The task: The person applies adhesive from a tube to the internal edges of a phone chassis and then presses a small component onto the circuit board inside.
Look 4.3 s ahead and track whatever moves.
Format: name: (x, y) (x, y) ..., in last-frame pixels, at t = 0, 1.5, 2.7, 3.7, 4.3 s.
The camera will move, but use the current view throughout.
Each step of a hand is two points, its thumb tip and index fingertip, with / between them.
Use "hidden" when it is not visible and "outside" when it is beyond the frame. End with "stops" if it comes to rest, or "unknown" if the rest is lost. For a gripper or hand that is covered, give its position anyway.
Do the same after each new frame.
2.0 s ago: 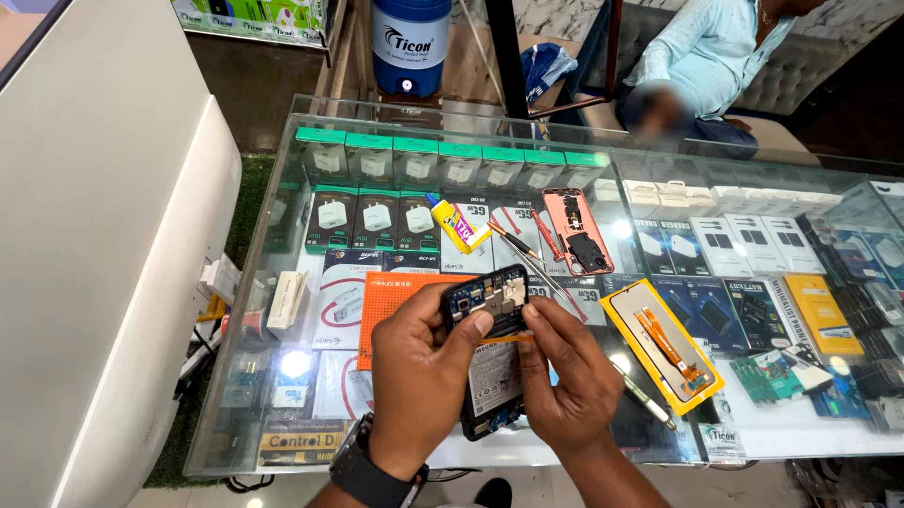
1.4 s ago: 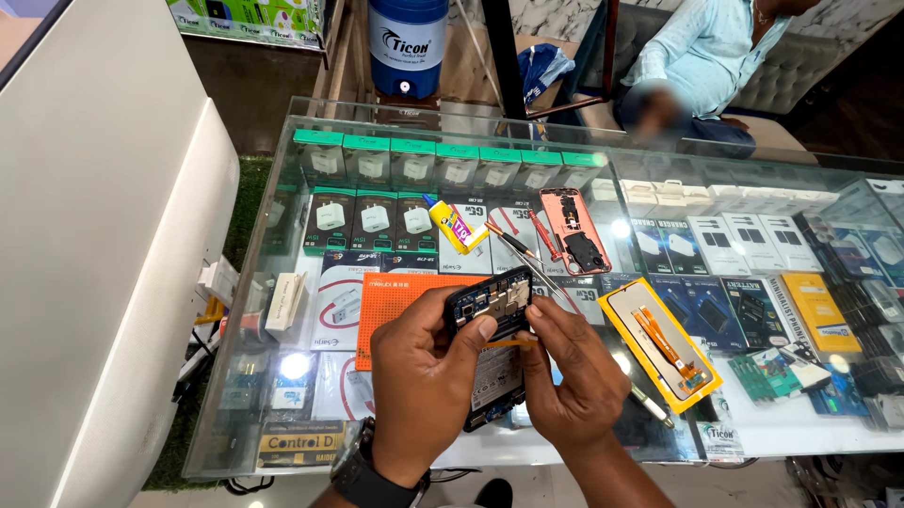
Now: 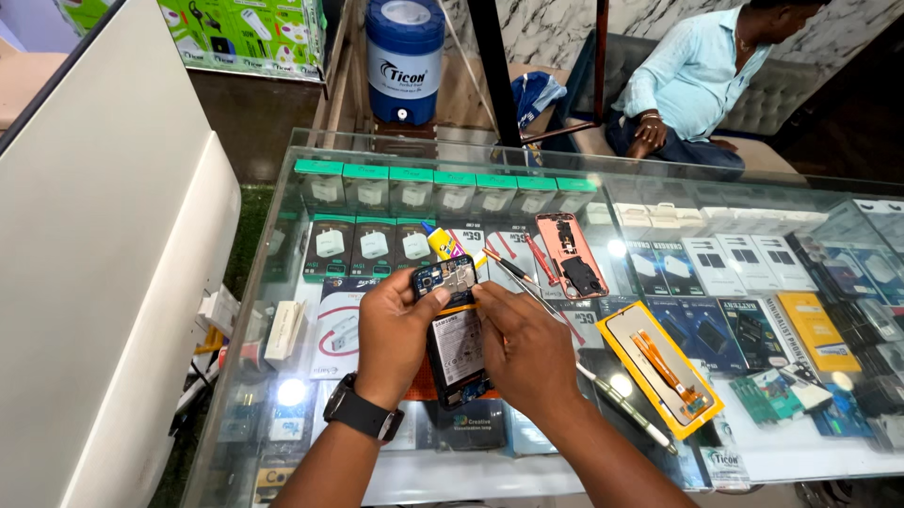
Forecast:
right hand: (485, 318)/(478, 292) (499, 294)/(491, 281) (503, 299)/(492, 287) (502, 305)/(492, 295) (494, 325)/(488, 294)

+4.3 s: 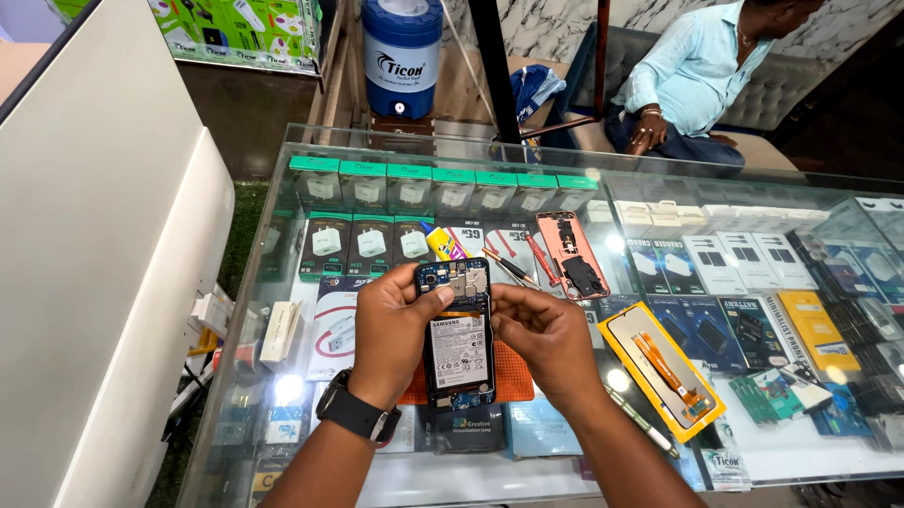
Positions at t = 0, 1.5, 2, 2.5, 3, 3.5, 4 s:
left hand: (450, 291)/(455, 274) (431, 279)/(437, 259) (431, 276)/(438, 260) (434, 280)/(439, 262) (432, 282)/(439, 264) (437, 285)/(444, 266) (439, 285)/(446, 268)
right hand: (494, 321)/(487, 290) (487, 360)/(483, 298) (489, 367)/(482, 307) (491, 366)/(485, 308) (488, 371)/(482, 310) (494, 367)/(486, 313) (491, 356)/(487, 314)

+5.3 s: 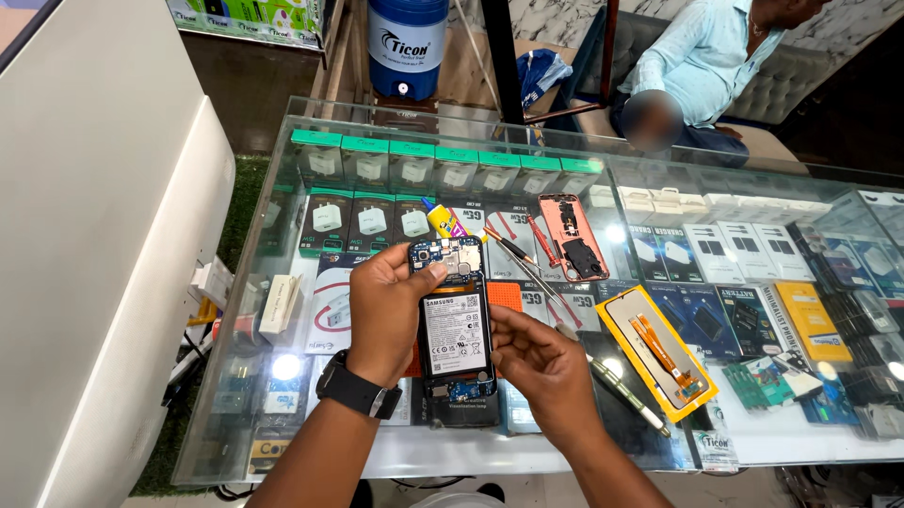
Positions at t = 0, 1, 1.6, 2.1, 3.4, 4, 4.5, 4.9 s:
right hand: (496, 360)/(490, 309) (495, 354)/(492, 310) (496, 355)/(486, 317) (498, 357)/(488, 318) (486, 338)/(490, 332) (486, 335)/(488, 331) (489, 329)/(493, 308) (487, 323)/(490, 298)

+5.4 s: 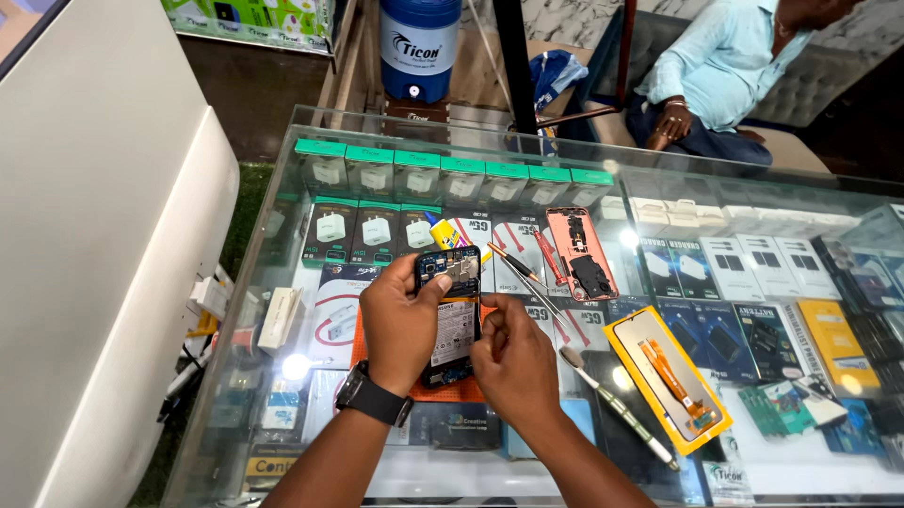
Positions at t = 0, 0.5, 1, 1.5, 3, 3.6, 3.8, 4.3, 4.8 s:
right hand: (483, 341)/(488, 303) (487, 337)/(485, 317) (489, 372)/(479, 340) (483, 371)/(476, 340) (487, 372)/(477, 341) (485, 375)/(475, 339) stops

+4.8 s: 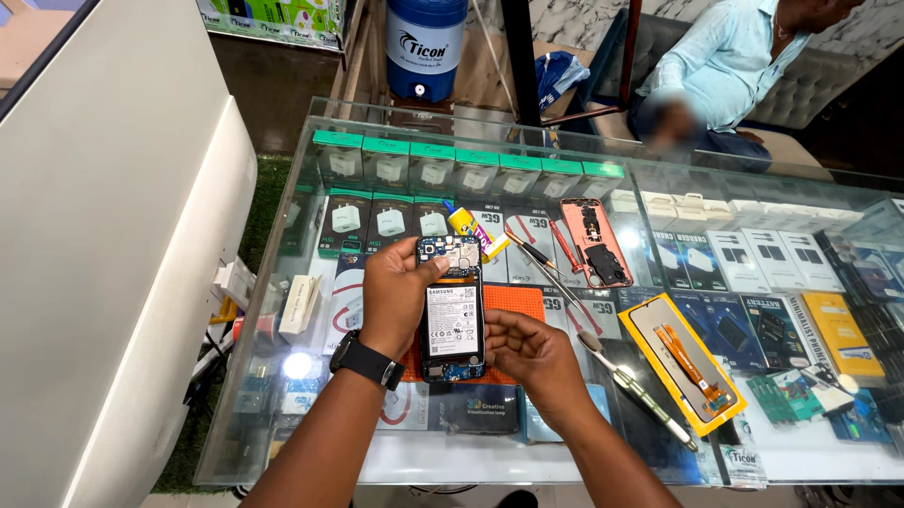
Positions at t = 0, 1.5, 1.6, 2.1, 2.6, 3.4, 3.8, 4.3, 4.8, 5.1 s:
right hand: (491, 356)/(482, 318) (484, 359)/(478, 315) (483, 360)/(478, 315) (484, 360)/(478, 315) (485, 352)/(480, 316) (488, 342)/(483, 316) (490, 337)/(482, 317) (492, 330)/(484, 320) stops

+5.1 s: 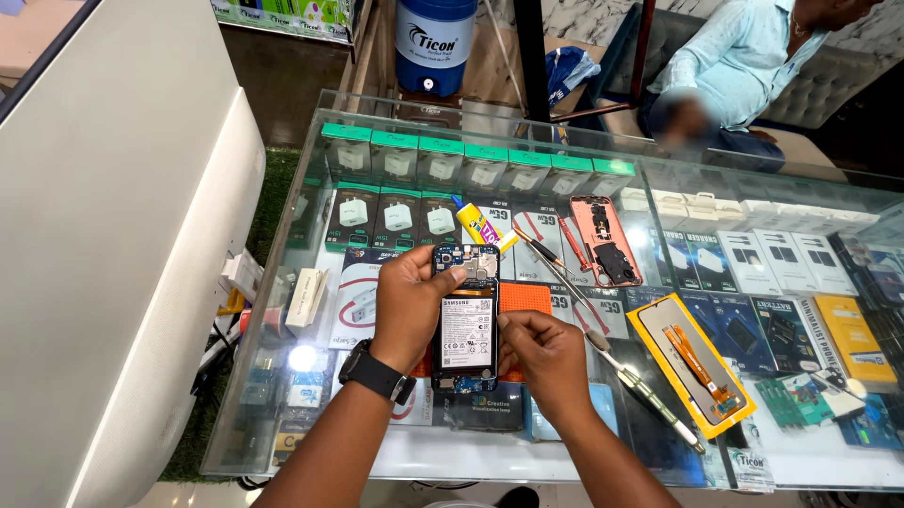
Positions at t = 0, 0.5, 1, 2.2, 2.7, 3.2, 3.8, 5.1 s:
right hand: (504, 322)/(491, 325) (506, 316)/(498, 338) (508, 312)/(498, 338) (514, 314)/(499, 303) (508, 318)/(499, 305) (501, 328)/(495, 303) (498, 332)/(496, 300) (495, 349)/(496, 302)

